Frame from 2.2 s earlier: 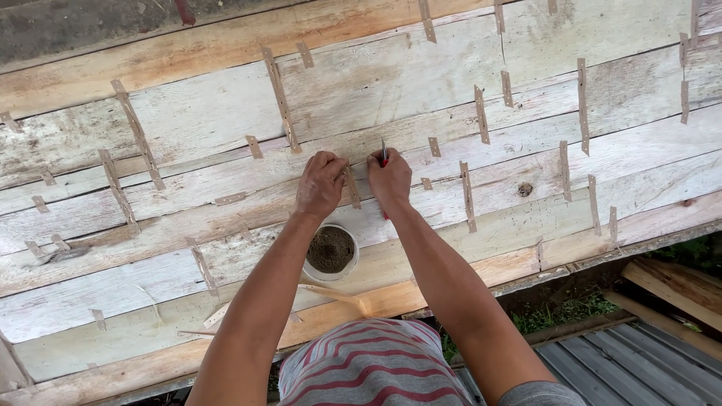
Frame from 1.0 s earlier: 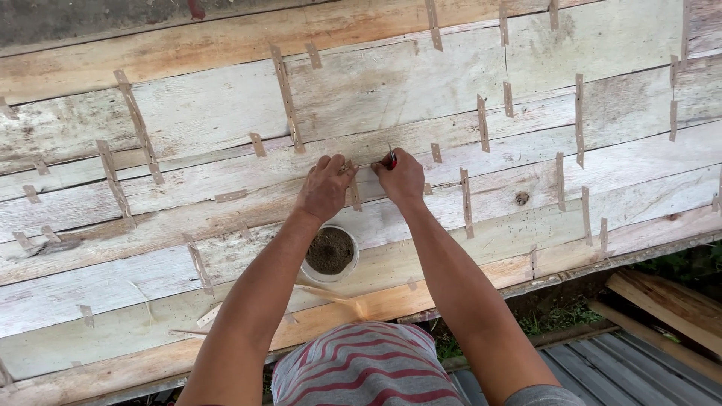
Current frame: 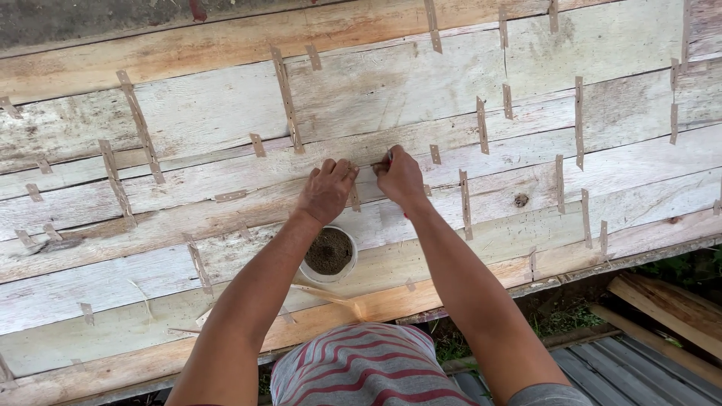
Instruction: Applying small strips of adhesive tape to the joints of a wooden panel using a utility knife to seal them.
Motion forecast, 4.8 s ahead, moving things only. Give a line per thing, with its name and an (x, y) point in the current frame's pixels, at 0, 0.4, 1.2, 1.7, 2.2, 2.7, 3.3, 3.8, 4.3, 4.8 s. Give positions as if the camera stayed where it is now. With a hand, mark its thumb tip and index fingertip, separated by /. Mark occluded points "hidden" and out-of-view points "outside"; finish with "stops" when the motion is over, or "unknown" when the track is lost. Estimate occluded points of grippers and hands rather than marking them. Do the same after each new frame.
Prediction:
red utility knife: (387, 165) (391, 224) (394, 226) (396, 224) (396, 224) (383, 158) (382, 160) (363, 196) (342, 235) (286, 304)
left hand: (348, 183)/(354, 172) (353, 187)/(358, 171) (350, 185)/(364, 170) (350, 185)/(365, 172) (351, 186)/(365, 170) (351, 184)/(365, 171) (346, 180)/(360, 172) (342, 186)/(357, 169) (233, 255)/(232, 253) (238, 305)/(237, 294)
right hand: (374, 169)/(385, 166) (375, 180)/(380, 187) (373, 183)/(377, 184) (370, 185)/(374, 187) (373, 179)/(377, 181) (369, 161)/(382, 162) (373, 165)/(383, 163) (366, 165)/(380, 159) (319, 248)/(322, 242) (279, 330)/(278, 307)

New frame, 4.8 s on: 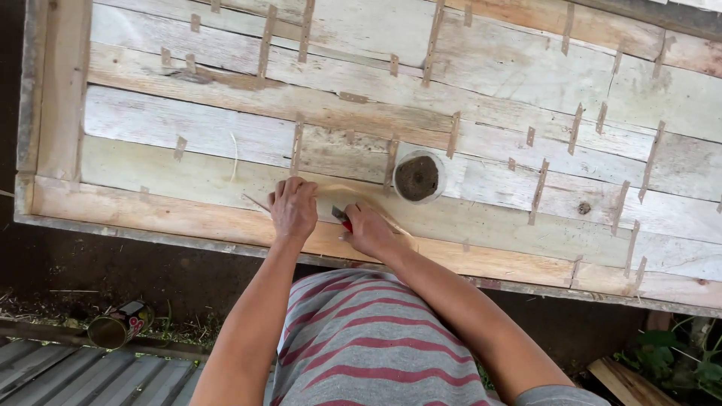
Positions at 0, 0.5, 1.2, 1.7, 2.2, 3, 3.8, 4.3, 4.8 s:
red utility knife: (346, 222) (354, 242) stops
long strip of brown tape: (355, 192) (348, 193) (434, 212) (424, 222) (425, 224) (438, 233) (462, 229) (459, 195) (460, 198)
left hand: (310, 201)/(314, 190) (339, 192)/(339, 194) (416, 170)/(416, 173) (428, 168)/(437, 171) (435, 163)/(443, 165) (433, 209)/(441, 180) (438, 211)/(436, 174) (455, 146)/(466, 121) (464, 159)/(480, 125)
right hand: (342, 235)/(347, 215) (351, 197)/(353, 194) (462, 197)/(427, 201) (435, 197)/(423, 202) (433, 199)/(431, 203) (434, 199)/(434, 208) (457, 194)/(452, 201) (475, 140)/(467, 149) (473, 142)/(466, 149)

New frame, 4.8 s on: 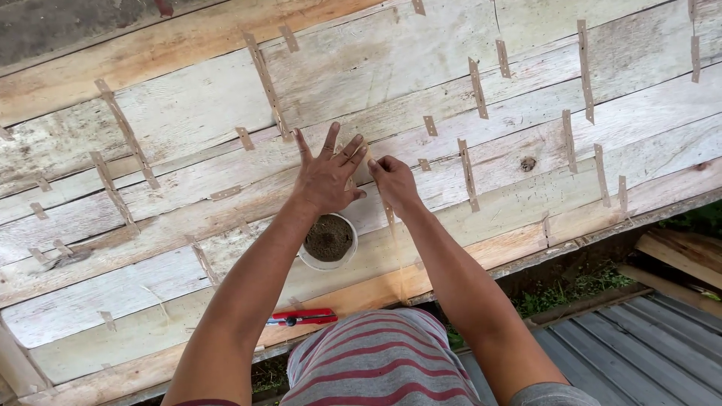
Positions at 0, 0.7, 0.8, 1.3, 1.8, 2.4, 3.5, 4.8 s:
red utility knife: (301, 318) (301, 318) (301, 318) (301, 318) (301, 318) (301, 318) (300, 309) (391, 194)
long strip of brown tape: (390, 220) (388, 217) (389, 218) (385, 215) (385, 215) (387, 211) (377, 250) (381, 199)
left hand: (366, 194)/(365, 149) (367, 187)/(367, 146) (365, 185)/(367, 145) (366, 185)/(364, 141) (368, 185)/(366, 144) (336, 151)/(334, 126) (269, 270)/(269, 256) (385, 196)/(381, 203)
right hand: (372, 162)/(370, 172) (369, 163)/(369, 174) (371, 164)/(369, 174) (370, 164)/(370, 175) (371, 164)/(370, 176) (372, 173)/(374, 177) (313, 315)/(306, 300) (394, 196)/(401, 190)

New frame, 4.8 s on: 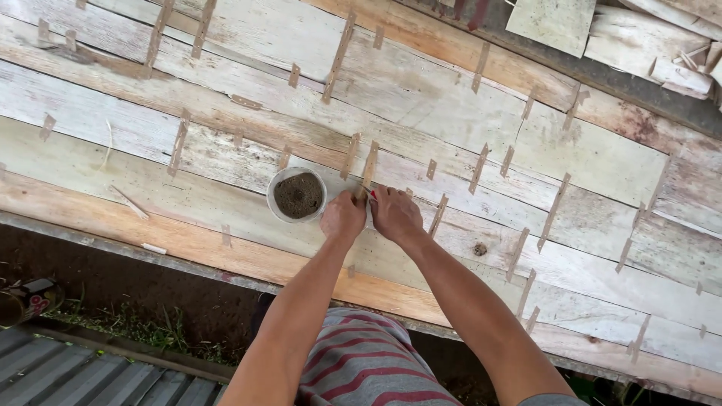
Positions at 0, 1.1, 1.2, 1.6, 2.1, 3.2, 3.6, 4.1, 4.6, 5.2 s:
red utility knife: (371, 196) (383, 162) (382, 162) (388, 164) (397, 157) (367, 138) (361, 131) stops
long strip of brown tape: (360, 197) (361, 197) (361, 197) (360, 197) (357, 199) (357, 180) (357, 172) (336, 236) (337, 241) (321, 261)
left hand: (364, 197)/(356, 204) (363, 197)/(361, 203) (363, 197)/(361, 203) (362, 197)/(361, 204) (362, 206)/(360, 211) (365, 217)/(361, 213) (359, 194)/(357, 185) (348, 197)/(348, 187) (353, 200)/(352, 190) (355, 187)/(353, 179)
right hand: (371, 201)/(379, 202) (385, 170)/(390, 170) (386, 170)/(390, 170) (392, 175)/(395, 174) (387, 168)/(396, 166) (352, 150)/(369, 146) (351, 147)/(364, 139) (355, 142)/(368, 139) (349, 143)/(365, 136) (346, 142)/(366, 139)

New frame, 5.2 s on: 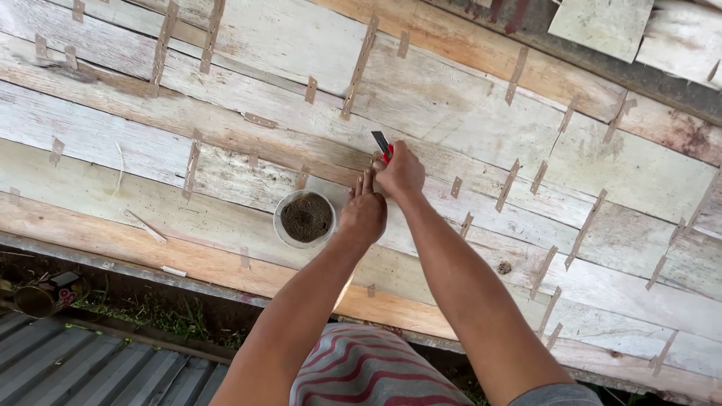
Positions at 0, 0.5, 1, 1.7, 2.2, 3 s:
red utility knife: (386, 150) (381, 141) (377, 140) (349, 137) (364, 149) (366, 151)
long strip of brown tape: (344, 291) (344, 288) (333, 238) (332, 244) (330, 246) (331, 249)
left hand: (379, 211)/(375, 199) (374, 215)/(374, 204) (342, 189)/(343, 169) (337, 186)/(338, 173) stops
right hand: (369, 163)/(390, 159) (361, 152)/(386, 152) (369, 151)/(385, 152) (346, 147)/(355, 138) (365, 156)/(371, 151) (368, 156)/(373, 156)

